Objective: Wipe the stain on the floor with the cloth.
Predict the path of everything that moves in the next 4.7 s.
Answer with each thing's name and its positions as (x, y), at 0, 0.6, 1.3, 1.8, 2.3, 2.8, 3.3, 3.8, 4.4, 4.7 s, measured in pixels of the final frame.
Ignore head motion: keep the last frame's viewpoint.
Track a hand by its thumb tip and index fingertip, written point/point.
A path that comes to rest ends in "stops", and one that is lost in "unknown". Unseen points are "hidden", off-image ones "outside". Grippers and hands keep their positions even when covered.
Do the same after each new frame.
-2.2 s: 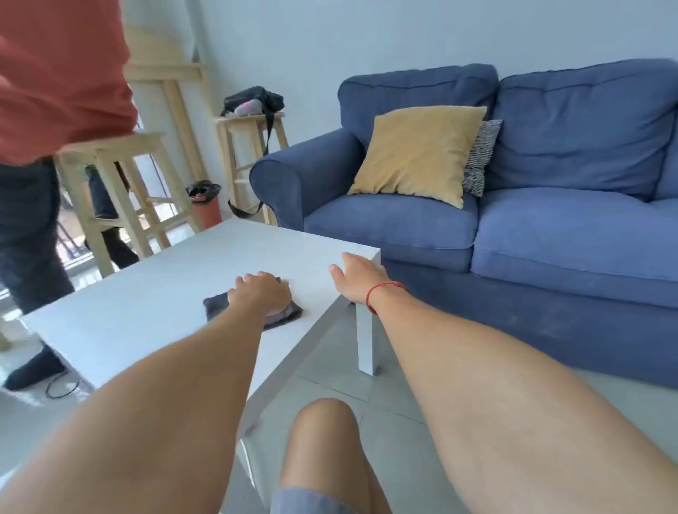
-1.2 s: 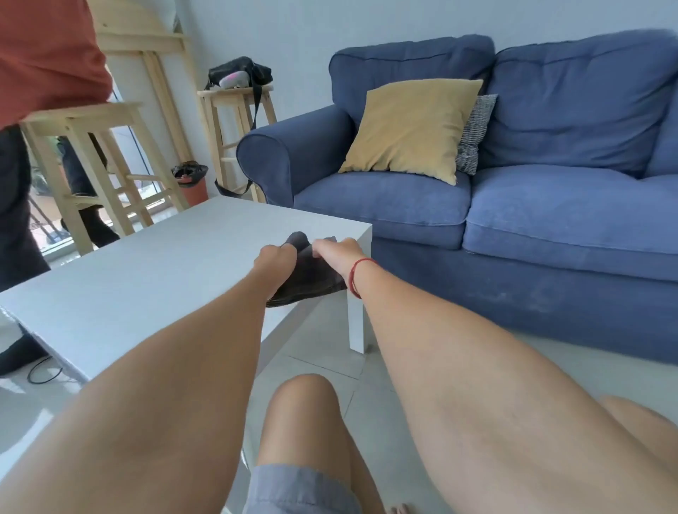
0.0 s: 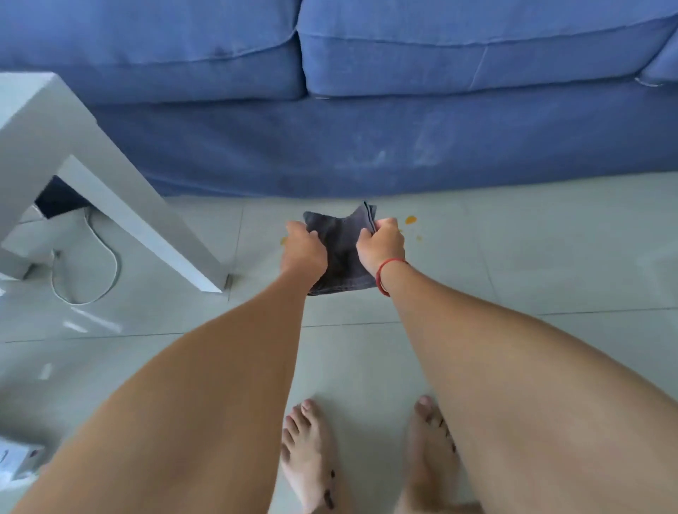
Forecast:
dark gray folded cloth: (341, 250) (348, 270) (336, 262) (345, 248) (360, 266) (304, 249) (326, 255) (338, 271) (375, 237) (363, 262)
left hand: (309, 231)/(306, 235) (289, 258)/(265, 244) (281, 259)/(264, 244) (272, 260)/(257, 244) (264, 264)/(252, 247) (264, 264)/(253, 247) (264, 263)/(252, 247) (268, 258)/(254, 242) (306, 249)/(296, 232) (306, 250)/(296, 233)
right hand: (367, 227)/(374, 225) (317, 274)/(325, 252) (311, 261)/(316, 246) (322, 239)/(329, 224) (341, 262)/(344, 248) (283, 257)/(278, 243) (303, 251)/(306, 234) (319, 272)/(318, 258) (353, 229)/(358, 215) (345, 265)/(341, 253)

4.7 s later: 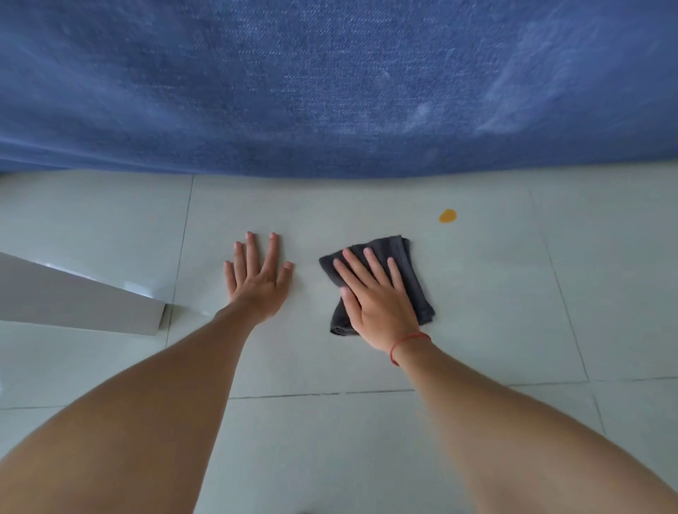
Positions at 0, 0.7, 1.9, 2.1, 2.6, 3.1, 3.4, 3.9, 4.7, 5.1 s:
dark gray folded cloth: (376, 286) (370, 283) (489, 272) (466, 257) (461, 297) (359, 265) (380, 290) (341, 267) (320, 267) (391, 295)
left hand: (288, 263)/(273, 233) (288, 260)/(274, 230) (356, 252)/(341, 223) (355, 251)/(342, 222) (302, 263)/(285, 232) (282, 272)/(266, 243) (262, 273)/(251, 245) (245, 280)/(238, 250) (219, 291)/(201, 263) (258, 277)/(236, 247)
right hand: (349, 292)/(342, 267) (341, 290)/(335, 266) (459, 259)/(458, 234) (432, 240)/(440, 216) (432, 294)/(428, 269) (322, 264)/(325, 243) (353, 298)/(344, 274) (304, 271)/(304, 248) (281, 267)/(288, 244) (364, 299)/(360, 274)

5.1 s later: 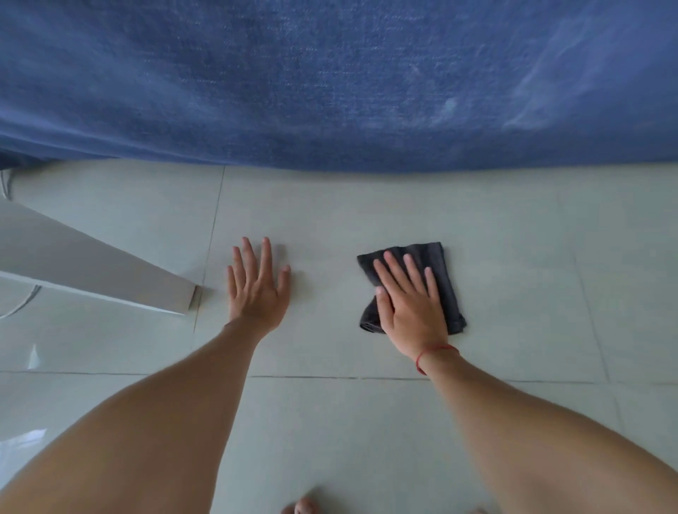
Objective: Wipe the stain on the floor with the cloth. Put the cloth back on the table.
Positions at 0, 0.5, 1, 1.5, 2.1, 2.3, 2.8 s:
dark gray folded cloth: (410, 288) (390, 258) (377, 262) (384, 313) hidden hidden hidden
left hand: (283, 265)/(263, 236) (318, 273)/(303, 243) (340, 227)/(331, 263) (378, 311)/(336, 293) unknown
right hand: (383, 291)/(380, 267) (357, 255)/(358, 229) (398, 252)/(425, 252) (395, 318)/(414, 311) unknown

